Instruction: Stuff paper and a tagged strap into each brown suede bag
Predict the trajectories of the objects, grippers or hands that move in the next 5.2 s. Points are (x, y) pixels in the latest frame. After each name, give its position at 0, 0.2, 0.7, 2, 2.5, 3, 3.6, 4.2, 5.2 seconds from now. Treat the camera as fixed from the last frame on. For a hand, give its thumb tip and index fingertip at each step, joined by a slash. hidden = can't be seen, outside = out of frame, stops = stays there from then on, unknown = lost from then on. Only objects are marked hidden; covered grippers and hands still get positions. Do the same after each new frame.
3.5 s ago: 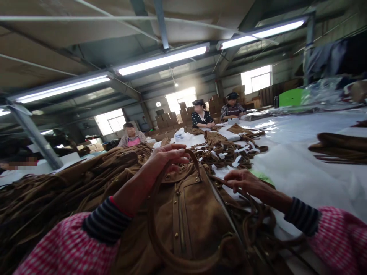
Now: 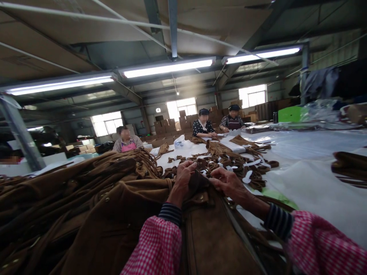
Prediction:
brown suede bag: (183, 233) (186, 235) (185, 227) (182, 237) (182, 236) (192, 248) (203, 266) outside outside
left hand: (200, 162)/(197, 167) (200, 162)/(198, 165) (198, 159)/(193, 156) (184, 154)/(184, 163) (173, 155)/(175, 164) (208, 173)/(203, 178) (203, 174)/(199, 180) unknown
right hand: (210, 179)/(211, 178) (220, 180)/(221, 178) (194, 154)/(196, 157) (187, 152)/(190, 154) (227, 199)/(231, 207) (243, 191)/(241, 207) (326, 267)/outside outside (271, 247)/(277, 251)

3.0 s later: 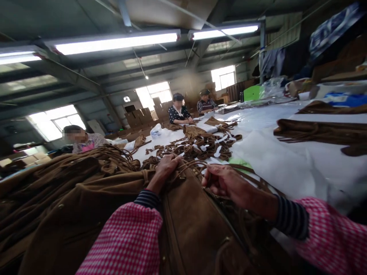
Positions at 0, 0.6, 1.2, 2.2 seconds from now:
brown suede bag: (169, 225) (178, 236) (167, 259) outside
left hand: (181, 158)/(178, 164) (178, 160)/(175, 166) outside outside
right hand: (207, 166)/(206, 179) (256, 204)/(265, 229) (270, 247)/(251, 236) (228, 203)/(233, 204)

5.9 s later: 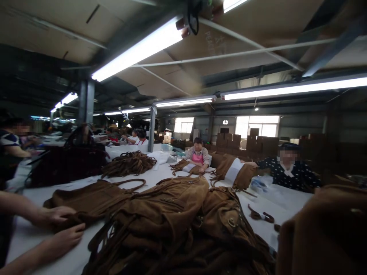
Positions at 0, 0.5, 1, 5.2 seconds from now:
brown suede bag: hidden (206, 135) (188, 174) hidden

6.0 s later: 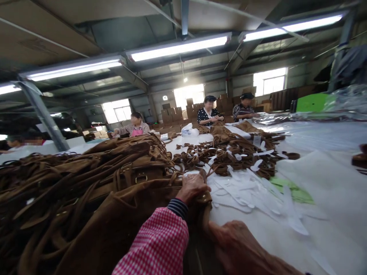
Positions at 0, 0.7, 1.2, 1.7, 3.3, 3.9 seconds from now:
brown suede bag: (158, 229) (156, 239) (169, 248) (171, 240) (174, 244) (172, 251)
left hand: (209, 189)/(201, 188) (167, 150)/(165, 155) (183, 159)/(178, 165) (198, 173)/(195, 176) (181, 165)/(182, 172) (217, 228)/(235, 225)
right hand: (221, 253)/(210, 242) outside/(203, 229) (253, 246)/(261, 249) (211, 190)/(207, 186) (248, 240)/(249, 255) (257, 258)/(259, 265)

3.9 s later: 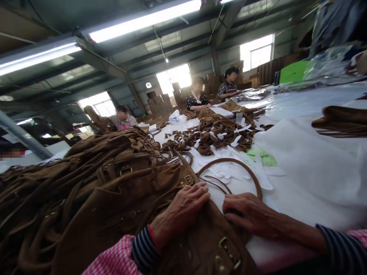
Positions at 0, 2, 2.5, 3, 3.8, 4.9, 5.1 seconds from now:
brown suede bag: (158, 225) (149, 226) (162, 214) (169, 208) (164, 226) (162, 220) (162, 220)
left hand: (197, 201)/(211, 196) (68, 244)/(69, 240) (127, 182)/(128, 170) (219, 195)/(212, 182) (193, 214)/(190, 209) (194, 207)/(184, 206) (195, 209)/(191, 203)
right hand: (226, 216)/(228, 220) (189, 200)/(182, 192) unknown

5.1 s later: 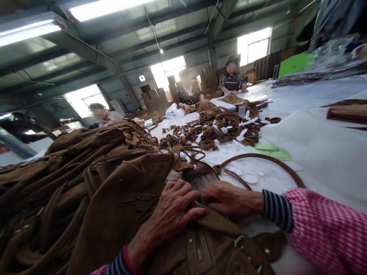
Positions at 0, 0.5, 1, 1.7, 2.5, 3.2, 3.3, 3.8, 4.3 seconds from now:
brown suede bag: (166, 225) (157, 202) (160, 192) (152, 197) (150, 202) (153, 202) (153, 202) (161, 210) (160, 209)
small green paper tag: hidden hidden hidden hidden hidden (258, 146) (258, 146) (222, 162) hidden
left hand: (205, 211)/(198, 204) (200, 203)/(196, 197) (201, 194)/(198, 196) (199, 204)/(193, 201) (198, 215)/(194, 202) (178, 206)/(194, 200) (178, 206)/(195, 200) (178, 205)/(193, 198) (180, 202)/(193, 198)
right hand: (211, 205)/(213, 209) (211, 205)/(200, 202) (214, 205)/(201, 202) (262, 146)/(262, 148) (264, 148)/(262, 149) (266, 145)/(263, 149) (264, 144)/(263, 150) (225, 164)/(223, 165) (195, 187)/(196, 189)

